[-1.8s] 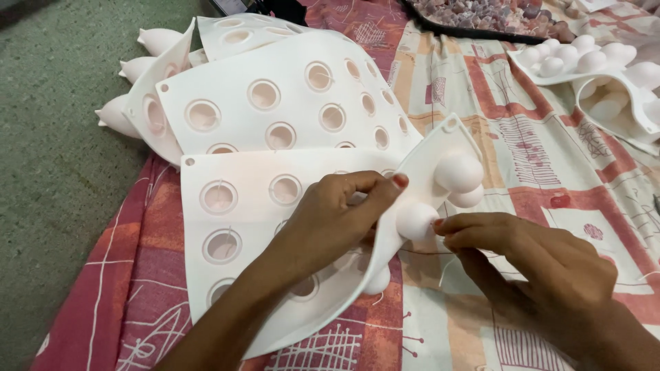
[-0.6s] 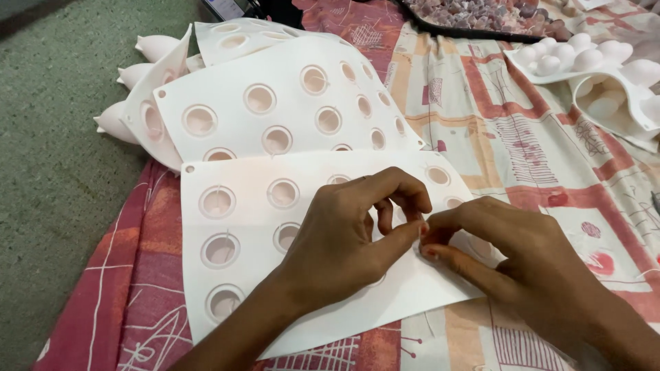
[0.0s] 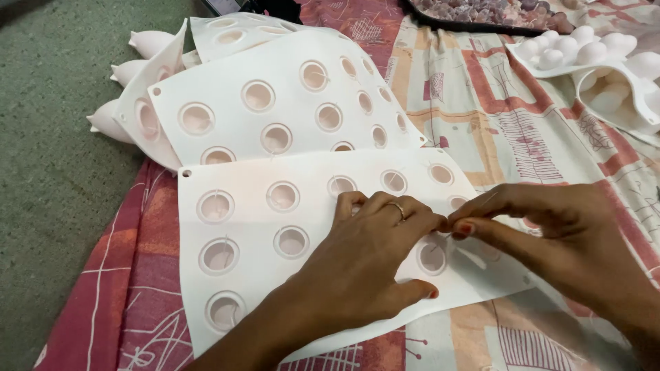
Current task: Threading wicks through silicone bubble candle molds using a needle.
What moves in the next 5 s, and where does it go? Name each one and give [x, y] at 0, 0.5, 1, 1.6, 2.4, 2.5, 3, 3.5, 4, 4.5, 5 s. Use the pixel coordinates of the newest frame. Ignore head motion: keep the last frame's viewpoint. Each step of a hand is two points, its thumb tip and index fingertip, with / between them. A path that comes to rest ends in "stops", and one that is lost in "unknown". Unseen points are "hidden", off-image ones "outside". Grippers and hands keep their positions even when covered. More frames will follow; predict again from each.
white silicone bubble mold: [345, 235] [345, 235] [345, 235] [345, 235] [345, 235] [345, 235] [345, 235] [345, 235] [345, 235] [345, 235] [347, 221]
long metal needle: [454, 228] [454, 246] [454, 263] [439, 272] [431, 262] [428, 258] [433, 261] [433, 263] hidden hidden hidden
left hand: [434, 300]/[440, 230] [426, 301]/[444, 243] [423, 300]/[436, 226] [424, 300]/[436, 224] [423, 300]/[436, 224] [422, 300]/[435, 223] [422, 296]/[435, 218] [424, 293]/[437, 213] [427, 293]/[437, 210] [415, 214]/[404, 175] [236, 210]/[185, 150]
right hand: [475, 231]/[459, 220] [488, 224]/[471, 217] [446, 271]/[425, 259] [443, 279]/[429, 259] [435, 271]/[427, 257] [433, 271]/[424, 255] [432, 264]/[423, 249] [424, 261]/[427, 241] [433, 262]/[434, 236] [484, 186]/[477, 188] [527, 142]/[497, 170]

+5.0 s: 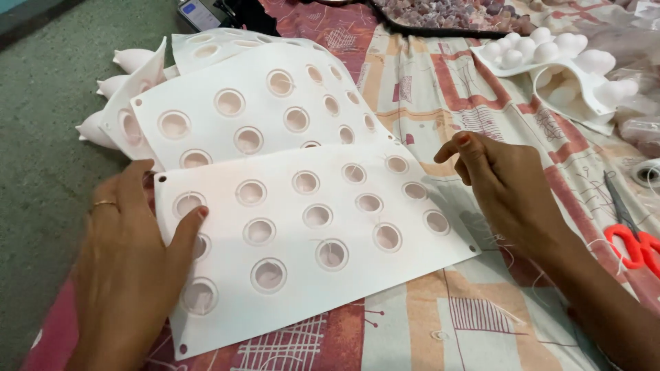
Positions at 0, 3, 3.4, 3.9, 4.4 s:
white silicone bubble mold: [318, 218] hidden [244, 208] stops
long metal needle: hidden [453, 184] [428, 222] [396, 234] [372, 207]
right hand: [463, 134]/[446, 161] [489, 125]/[450, 180] [426, 193]/[397, 233] [415, 237]/[413, 231] [491, 202]/[488, 181]

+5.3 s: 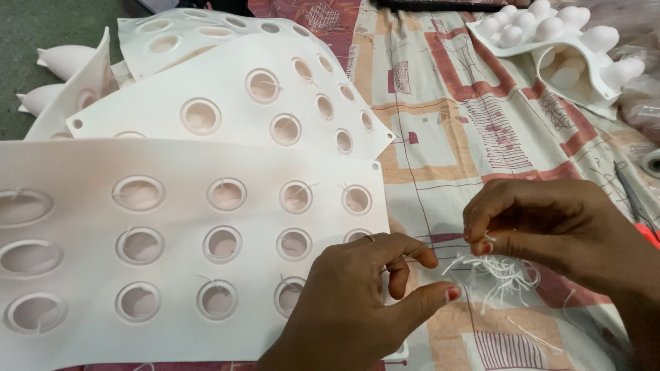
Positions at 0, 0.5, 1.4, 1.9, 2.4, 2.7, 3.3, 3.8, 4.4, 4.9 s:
long metal needle: [404, 258] [400, 253] [391, 237] [388, 234] [393, 228] [398, 234] [412, 242] [407, 246] stops
short white wick: [461, 260] [452, 255] [447, 241] [426, 261] [443, 269] [444, 274] [445, 266] [439, 265] stops
bunch of cut white wicks: [502, 273] [504, 272] [506, 263] [504, 231] hidden hidden hidden hidden hidden hidden
left hand: [444, 295]/[427, 270] [421, 278]/[417, 279] [408, 263]/[409, 264] [409, 254]/[407, 258] [404, 242]/[411, 249] [388, 249]/[399, 246] [394, 256]/[401, 251] [401, 260]/[398, 258] stops
right hand: [486, 248]/[477, 238] [484, 246]/[476, 237] [493, 235]/[484, 228] [470, 240]/[452, 200] [433, 252]/[426, 241] [438, 244]/[432, 242] [430, 240]/[423, 245] stops

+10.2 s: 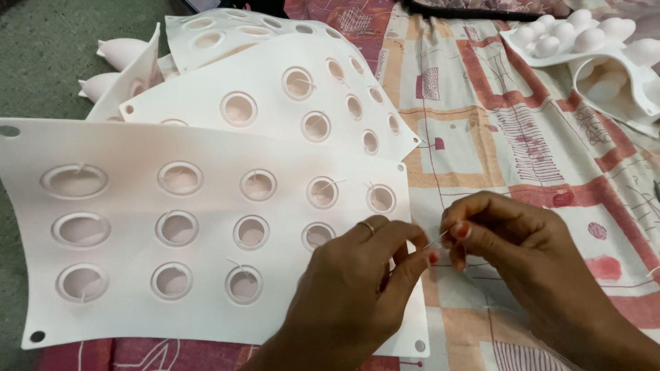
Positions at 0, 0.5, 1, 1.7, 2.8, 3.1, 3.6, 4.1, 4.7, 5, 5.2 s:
white silicone bubble mold: [251, 233] [255, 231] [254, 243] [252, 243] [250, 248] [253, 244] [255, 243] [253, 246] [267, 248] [270, 254] [270, 254]
long metal needle: [435, 241] [531, 147] [461, 246] [445, 254] [403, 258] [404, 251] [419, 257] [408, 245] [422, 270] hidden hidden
short white wick: [445, 235] [585, 184] [559, 263] [526, 293] [417, 294] [418, 285] [430, 299] [452, 283] [433, 281] [425, 281] [419, 280]
left hand: [426, 258]/[418, 247] [393, 326]/[388, 274] [360, 235]/[361, 239] [357, 234]/[358, 235] [371, 242]/[381, 229] [359, 216]/[375, 224] [366, 231]/[379, 207] [388, 229]/[381, 203] [398, 269]/[404, 264] [432, 288]/[430, 280] [436, 308]/[435, 234]
right hand: [460, 228]/[451, 232] [623, 150]/[616, 149] [555, 247]/[574, 233] [526, 274]/[531, 263] [438, 309]/[427, 282] [436, 297]/[431, 274] [448, 291]/[443, 277] [460, 304]/[459, 221] [442, 301]/[435, 281] [431, 303]/[428, 277] [436, 297]/[429, 279]

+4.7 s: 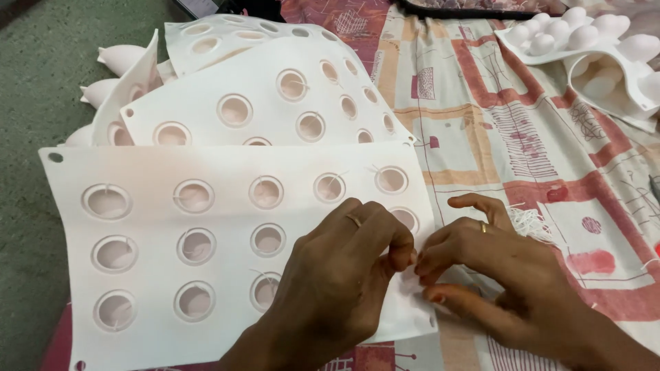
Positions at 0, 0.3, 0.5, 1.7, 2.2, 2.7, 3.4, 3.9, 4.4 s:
long metal needle: [415, 258] hidden hidden [494, 231] [448, 288] [429, 301] [447, 271] hidden hidden
short white wick: [427, 270] [420, 270] [414, 270] [411, 276] [411, 274] [414, 274] stops
left hand: [393, 258]/[396, 251] [424, 275]/[421, 265] [429, 294]/[426, 222] [412, 305]/[422, 248] [413, 305]/[420, 247] [416, 303]/[419, 249] [415, 312]/[423, 246] [335, 178]/[330, 162] [300, 177]/[274, 127]
right hand: [435, 288]/[429, 270] [426, 292]/[422, 267] [431, 286]/[424, 269] [509, 222]/[499, 217] [442, 294]/[423, 267] [432, 298]/[416, 271] [435, 291]/[428, 261] [477, 231]/[464, 229] [490, 211]/[476, 215]

